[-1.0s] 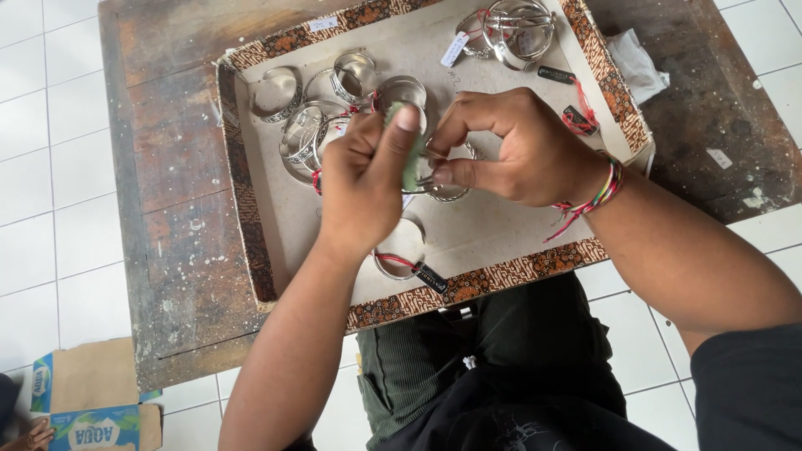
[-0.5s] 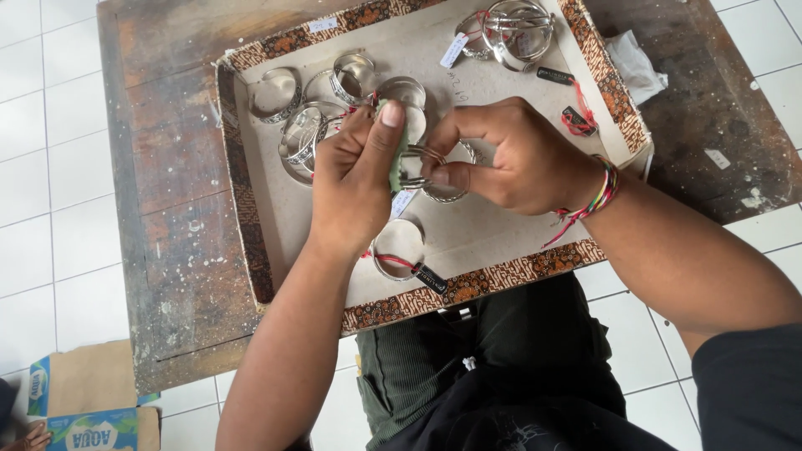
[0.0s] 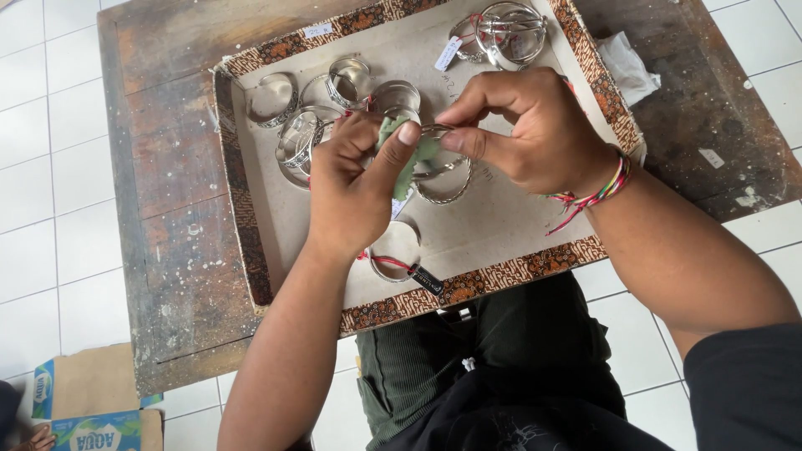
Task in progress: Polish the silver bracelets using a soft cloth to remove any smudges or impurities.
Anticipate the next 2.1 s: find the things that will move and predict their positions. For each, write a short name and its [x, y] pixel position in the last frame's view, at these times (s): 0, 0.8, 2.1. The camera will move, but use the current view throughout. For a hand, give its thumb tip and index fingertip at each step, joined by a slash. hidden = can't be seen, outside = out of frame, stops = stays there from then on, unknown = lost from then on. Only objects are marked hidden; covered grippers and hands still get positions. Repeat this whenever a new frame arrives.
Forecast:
green polishing cloth: [406, 153] [341, 107] [433, 162]
silver wire bracelet with dark stone: [434, 149] [469, 86] hidden
left hand: [413, 126]/[371, 175] [313, 87]/[348, 91] [426, 148]/[422, 178]
right hand: [442, 140]/[443, 124] [484, 67]/[488, 58] [439, 144]/[436, 152]

